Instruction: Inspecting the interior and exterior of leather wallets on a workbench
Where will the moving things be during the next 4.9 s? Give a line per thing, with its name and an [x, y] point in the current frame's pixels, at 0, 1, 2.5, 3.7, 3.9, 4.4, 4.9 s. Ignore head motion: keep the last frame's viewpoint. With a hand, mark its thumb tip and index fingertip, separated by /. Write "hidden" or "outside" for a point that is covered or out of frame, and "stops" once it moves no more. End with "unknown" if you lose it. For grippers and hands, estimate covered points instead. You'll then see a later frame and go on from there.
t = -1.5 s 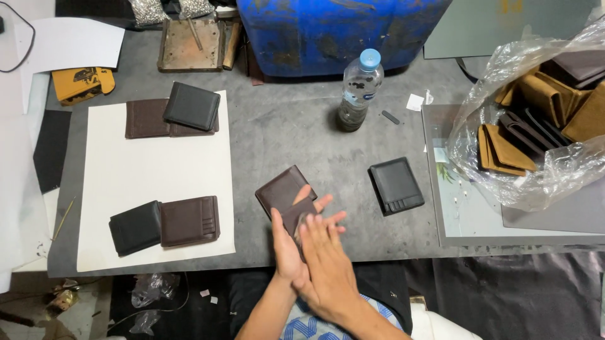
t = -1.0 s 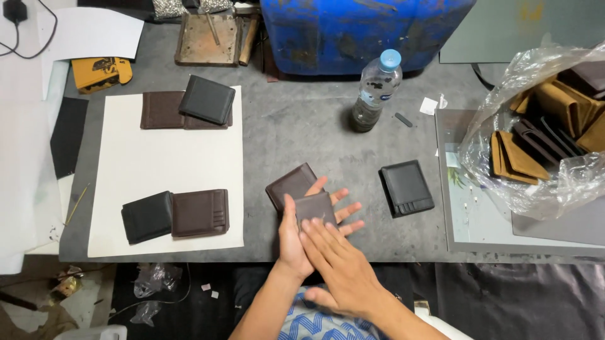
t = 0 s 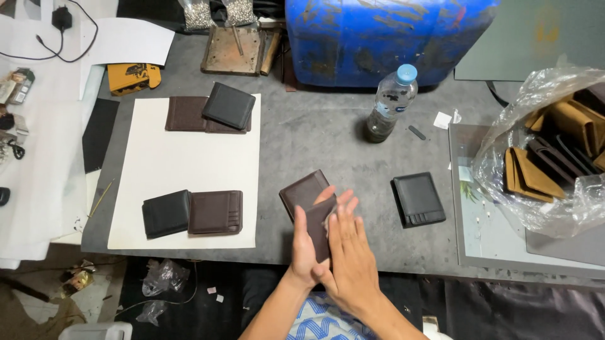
brown leather bifold wallet: [302, 191] [302, 191] [341, 236] [317, 202] [313, 206] [330, 222] [323, 208]
brown leather card holder insert: [319, 227] [344, 225] [411, 211] stops
small beige wiping cloth: [330, 217] [382, 238] [358, 202] [311, 215] [317, 229] [360, 213] [329, 241]
left hand: [299, 206]/[335, 188] [330, 214]/[329, 210] [319, 204]/[356, 209] [290, 206]/[335, 193] [295, 205]/[350, 200] [302, 211]/[317, 203] [318, 216]/[332, 238]
right hand: [315, 268]/[332, 216] [370, 231]/[374, 222] [364, 201]/[349, 192] [303, 257]/[317, 207] [312, 257]/[323, 216] [370, 218]/[364, 207] [341, 240]/[331, 244]

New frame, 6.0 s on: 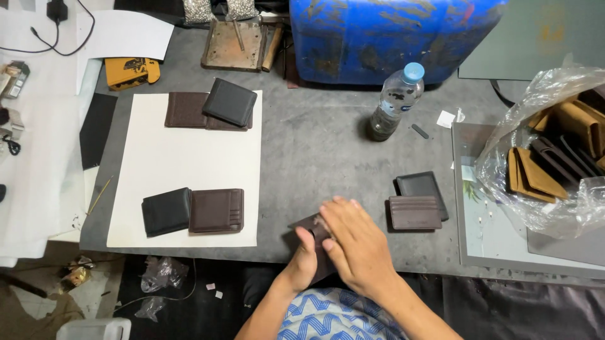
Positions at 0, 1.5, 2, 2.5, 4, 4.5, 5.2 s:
brown leather bifold wallet: [318, 242] [327, 225] [317, 217] [329, 218] [325, 220] [316, 226] [309, 212]
small beige wiping cloth: [320, 223] [322, 217] [338, 227] [366, 204] [325, 268] [325, 243] [325, 207]
left hand: [300, 231]/[343, 216] [322, 206]/[339, 203] [344, 245]/[356, 216] [339, 241]/[360, 216] [287, 197]/[336, 198] [292, 200]/[313, 188] [281, 209]/[337, 205]
right hand: [328, 241]/[322, 210] [308, 267]/[296, 243] [346, 267]/[333, 237] [372, 202]/[369, 192] [346, 234]/[338, 225] [333, 253]/[319, 240] [321, 240]/[317, 226]

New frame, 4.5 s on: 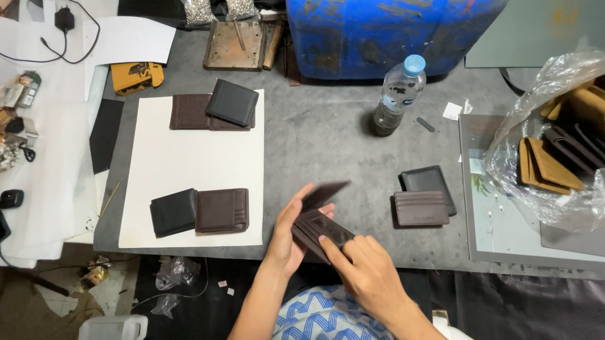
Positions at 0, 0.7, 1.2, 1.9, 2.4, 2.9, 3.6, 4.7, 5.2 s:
brown leather bifold wallet: [320, 225] [313, 211] [326, 231] [337, 246] [327, 201] [325, 186] [312, 215] [324, 233] [338, 233]
small beige wiping cloth: [329, 242] [328, 206] [355, 224] [362, 171] [315, 211] [324, 190] [321, 241] [342, 242] [344, 222]
left hand: [295, 200]/[316, 187] [284, 209]/[341, 203] [291, 204]/[349, 211] [322, 200]/[358, 203] [294, 199]/[344, 195] [304, 230]/[317, 193] [302, 213]/[311, 190] [297, 210]/[339, 195] [312, 211]/[350, 205]
right hand: [337, 252]/[322, 239] [325, 239]/[320, 226] [366, 213]/[357, 211] [331, 243]/[342, 192] [316, 270]/[303, 228] [289, 266]/[306, 208] [319, 263]/[309, 256] [351, 244]/[342, 234] [336, 251]/[331, 246]

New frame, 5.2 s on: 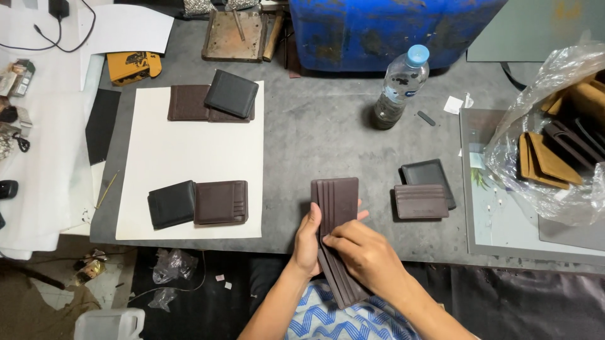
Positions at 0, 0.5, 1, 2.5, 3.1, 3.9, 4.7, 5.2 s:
brown leather bifold wallet: [337, 225] [342, 248] [340, 251] [355, 210] [329, 215] [335, 243] [341, 246] [348, 241]
brown leather card holder insert: [421, 201] [421, 201] [421, 201] [421, 201] [419, 202] [361, 206] [361, 210] [371, 203]
small beige wiping cloth: [344, 214] [346, 195] hidden hidden hidden hidden hidden hidden
left hand: [311, 202]/[350, 197] [324, 204]/[353, 203] [317, 202]/[357, 208] [321, 204]/[330, 189] [305, 200]/[333, 177] [320, 202]/[366, 226] [336, 207]/[374, 236] [340, 205]/[378, 228]
right hand: [336, 243]/[330, 237] [354, 196]/[346, 192] [346, 210]/[335, 203] [361, 235]/[365, 224] [413, 214]/[444, 201] [374, 208]/[381, 182] [372, 211]/[367, 189] [389, 199]/[397, 179]

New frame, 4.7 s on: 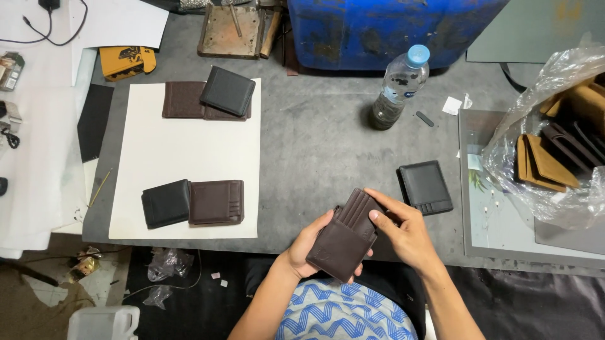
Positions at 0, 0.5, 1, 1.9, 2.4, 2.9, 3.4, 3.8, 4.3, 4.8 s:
brown leather bifold wallet: [338, 248] [346, 243] [337, 238] [323, 233] [331, 247] [333, 246] [335, 241] [336, 243] [328, 219] [326, 211]
brown leather card holder insert: [360, 212] [370, 205] [399, 204] [365, 225] [356, 201] [358, 204] [345, 214] [342, 218] [325, 195] [322, 194]
small beige wiping cloth: hidden hidden hidden hidden [388, 218] [391, 216] [378, 216] [367, 216] [352, 217] [332, 230]
left hand: [334, 208]/[372, 238] [339, 206]/[377, 230] [329, 219]/[358, 211] [305, 206]/[347, 203] [313, 206]/[364, 229] [316, 206]/[364, 227] [320, 209]/[361, 218] [321, 207]/[356, 207] [303, 198]/[330, 184] [298, 197]/[332, 186]
right hand: [371, 212]/[366, 191] [388, 200]/[396, 180] [418, 210]/[427, 202] [375, 234]/[375, 220] [367, 218]/[379, 184] [371, 219]/[379, 187] [359, 225]/[353, 205] [356, 234]/[348, 217] [347, 230]/[357, 198] [298, 287]/[298, 224]

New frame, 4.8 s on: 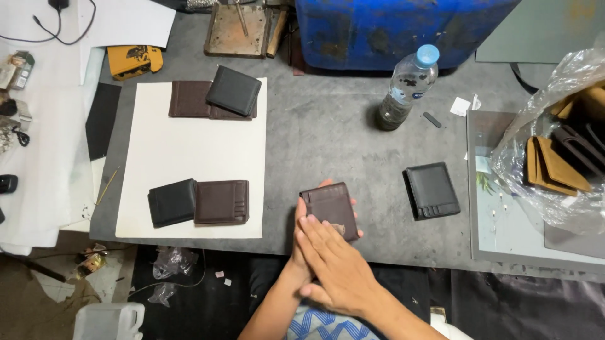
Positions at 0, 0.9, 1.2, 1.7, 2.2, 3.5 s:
brown leather bifold wallet: [330, 211] [328, 201] [327, 209] [348, 227] [306, 205] [278, 224]
brown leather card holder insert: [326, 194] [325, 188] hidden hidden hidden [258, 205]
small beige wiping cloth: [336, 229] [360, 219] [328, 203] [355, 198] [302, 242] hidden
left hand: [302, 196]/[337, 185] [301, 199]/[330, 179] [317, 206]/[338, 190] [338, 211]/[332, 184] [274, 196]/[310, 172] [251, 219]/[274, 193]
right hand: [302, 286]/[302, 223] [325, 256]/[329, 222] [323, 238]/[335, 194] [368, 211]/[350, 199] [307, 264]/[307, 228] [309, 235]/[313, 214]

